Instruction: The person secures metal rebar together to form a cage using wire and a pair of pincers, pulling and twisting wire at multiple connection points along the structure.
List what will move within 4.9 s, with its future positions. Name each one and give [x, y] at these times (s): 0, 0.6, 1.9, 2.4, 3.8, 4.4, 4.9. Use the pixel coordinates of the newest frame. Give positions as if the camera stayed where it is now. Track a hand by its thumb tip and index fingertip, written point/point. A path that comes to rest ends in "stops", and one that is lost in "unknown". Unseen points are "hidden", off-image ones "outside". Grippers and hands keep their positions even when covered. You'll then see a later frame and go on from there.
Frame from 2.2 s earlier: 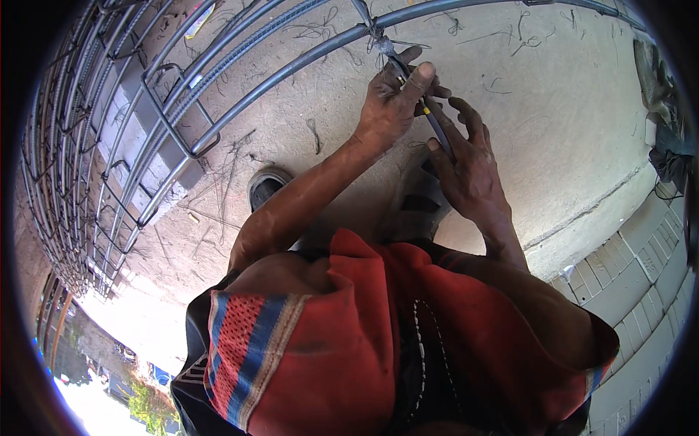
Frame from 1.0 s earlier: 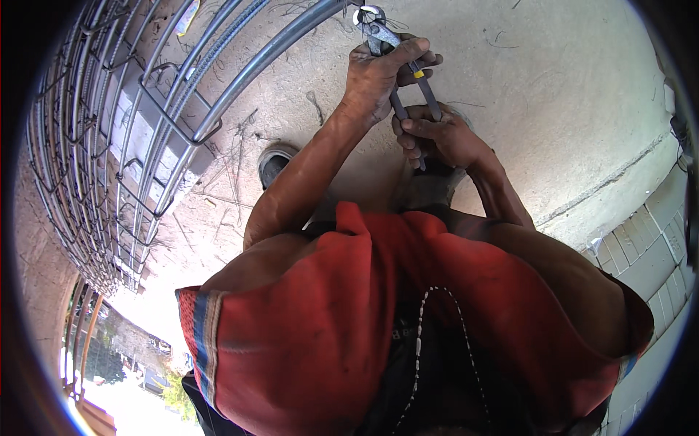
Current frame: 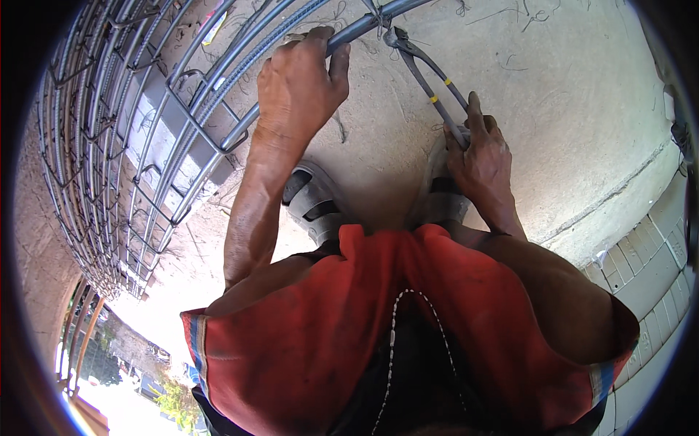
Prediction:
steel pincers with yellow-banded handles: [434, 85] [424, 93] [449, 97] [445, 91] [456, 94] [436, 89] [450, 86]
left hand: [336, 48]/[320, 30] [364, 32]/[365, 42] [445, 45]/[444, 71] [453, 58]/[453, 76] [479, 69]/[463, 90] [437, 57]/[454, 67] [455, 63]/[459, 63]
right hand: [448, 137]/[472, 96] [438, 144]/[445, 118] [482, 128]/[453, 143] [459, 126]/[453, 154] [491, 131]/[458, 148] [460, 135]/[459, 123] [469, 142]/[482, 101]

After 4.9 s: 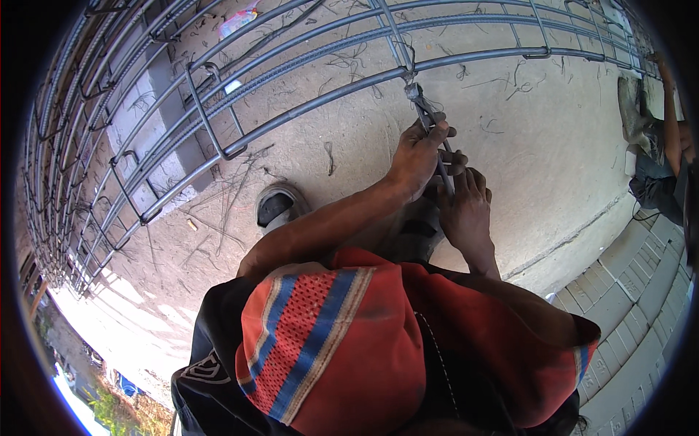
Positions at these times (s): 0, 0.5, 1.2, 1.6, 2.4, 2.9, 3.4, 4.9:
steel pincers with yellow-banded handles: [435, 140] [441, 158] [443, 137] [437, 132] [417, 153] [462, 166] [492, 124] [436, 138]
left hand: [446, 121]/[445, 120] [458, 148]/[444, 143] [441, 119]/[454, 119] [430, 113]/[444, 117] [437, 126]/[443, 137] [459, 142]/[455, 134] [518, 104]/[500, 75] [416, 97]/[448, 103]
right hand: [442, 190]/[459, 156] [453, 211]/[455, 176] [450, 186]/[477, 148] [445, 183]/[470, 145] [430, 184]/[416, 203] [461, 207]/[457, 177] [545, 186]/[531, 125] [503, 213]/[497, 193]

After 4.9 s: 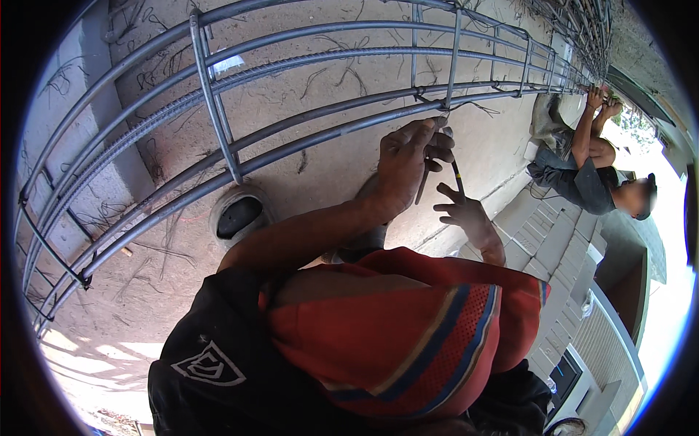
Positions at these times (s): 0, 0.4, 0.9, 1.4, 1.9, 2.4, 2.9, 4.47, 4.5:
steel pincers with yellow-banded handles: [437, 158] [446, 131] [477, 170] [511, 149] [505, 142] [504, 147] [502, 159] [460, 163] [454, 162]
left hand: [433, 122]/[446, 126] [450, 117]/[459, 144] [476, 179]/[458, 146] [518, 148]/[513, 125] [508, 149]/[517, 125] [495, 124]/[516, 146] [493, 125]/[516, 143] [481, 175]/[472, 178] [477, 174]/[469, 178]
right hand: [454, 206]/[444, 187] [405, 180]/[412, 167] [462, 199]/[466, 172] [531, 197]/[528, 161] [535, 200]/[525, 150] [522, 208]/[510, 156] [523, 216]/[547, 165] [444, 209]/[438, 213] [438, 206]/[433, 212]

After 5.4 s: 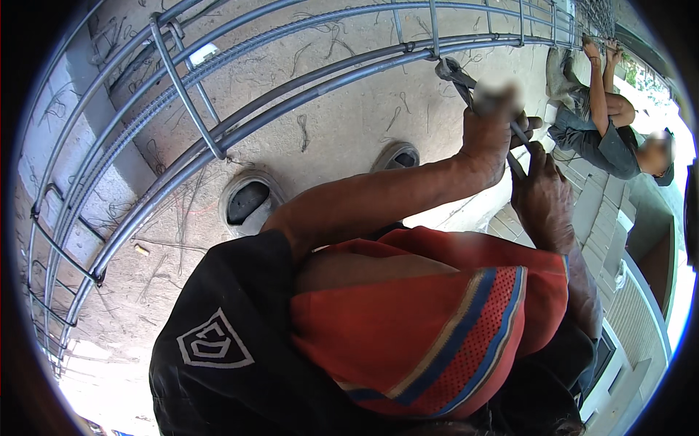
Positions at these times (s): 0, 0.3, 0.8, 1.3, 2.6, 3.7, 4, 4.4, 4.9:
steel pincers with yellow-banded handles: [497, 118] [497, 127] [498, 130] [486, 121] [490, 126] [487, 123] [485, 140] [495, 124] [503, 119]
left hand: [509, 88]/[511, 107] [506, 91]/[515, 120] [511, 93]/[518, 116] [516, 108]/[513, 115] [521, 132]/[512, 131] [536, 118]/[503, 128] [505, 116]/[489, 136] [505, 90]/[504, 110] [505, 81]/[514, 97]
right hand: [515, 169]/[531, 147] [525, 179]/[503, 190] [541, 165]/[495, 191] [503, 166]/[505, 177] [498, 171]/[489, 204] [525, 186]/[517, 152] [534, 170]/[524, 155] [554, 164]/[546, 142] [564, 159]/[557, 138]

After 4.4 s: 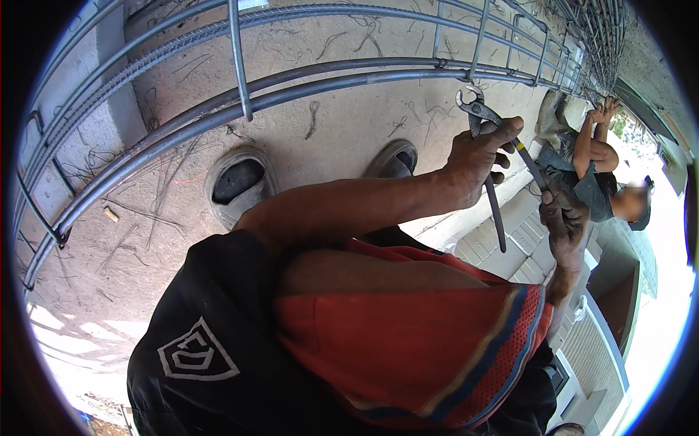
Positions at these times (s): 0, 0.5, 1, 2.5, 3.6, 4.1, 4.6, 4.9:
steel pincers with yellow-banded handles: [500, 150] [508, 147] [508, 145] [495, 141] [441, 144] [458, 152] [517, 138] [551, 115]
left hand: [519, 122]/[510, 139] [521, 114]/[523, 130] [521, 108]/[524, 128] [520, 127]/[500, 131] [440, 153]/[439, 150] [433, 80]/[408, 75] [467, 1]/outside [480, 5]/outside
right hand: [547, 194]/[542, 174] [556, 192]/[552, 172] [551, 189]/[548, 168] [512, 214]/[505, 200] [428, 185]/[409, 166] [449, 199]/[434, 156] [503, 150]/[485, 113] [552, 132]/[570, 106]

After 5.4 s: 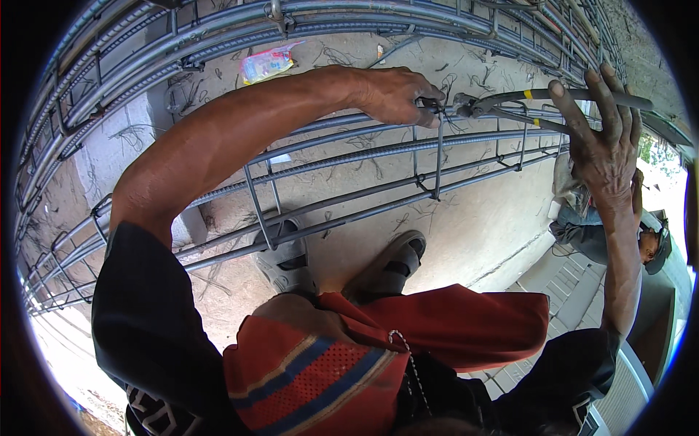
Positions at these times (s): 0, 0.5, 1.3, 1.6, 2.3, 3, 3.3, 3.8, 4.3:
steel pincers with yellow-banded handles: [524, 108] [517, 104] [507, 102] [512, 101] [510, 104] [515, 126] [514, 137] [501, 159] [513, 166]
left hand: [438, 126]/[427, 96] [425, 126]/[429, 92] [426, 123]/[426, 92] [426, 125]/[423, 93] [412, 127]/[419, 96] [432, 122]/[428, 100] [428, 127]/[438, 98] [419, 155]/[443, 93] [505, 180]/[539, 137]
right hand: [580, 110]/[545, 95] [571, 97]/[524, 96] [558, 91]/[511, 101] [562, 96]/[522, 95] [562, 101]/[525, 93] [542, 133]/[563, 126] [532, 157]/[550, 198] [511, 174]/[519, 215] [524, 183]/[533, 200]

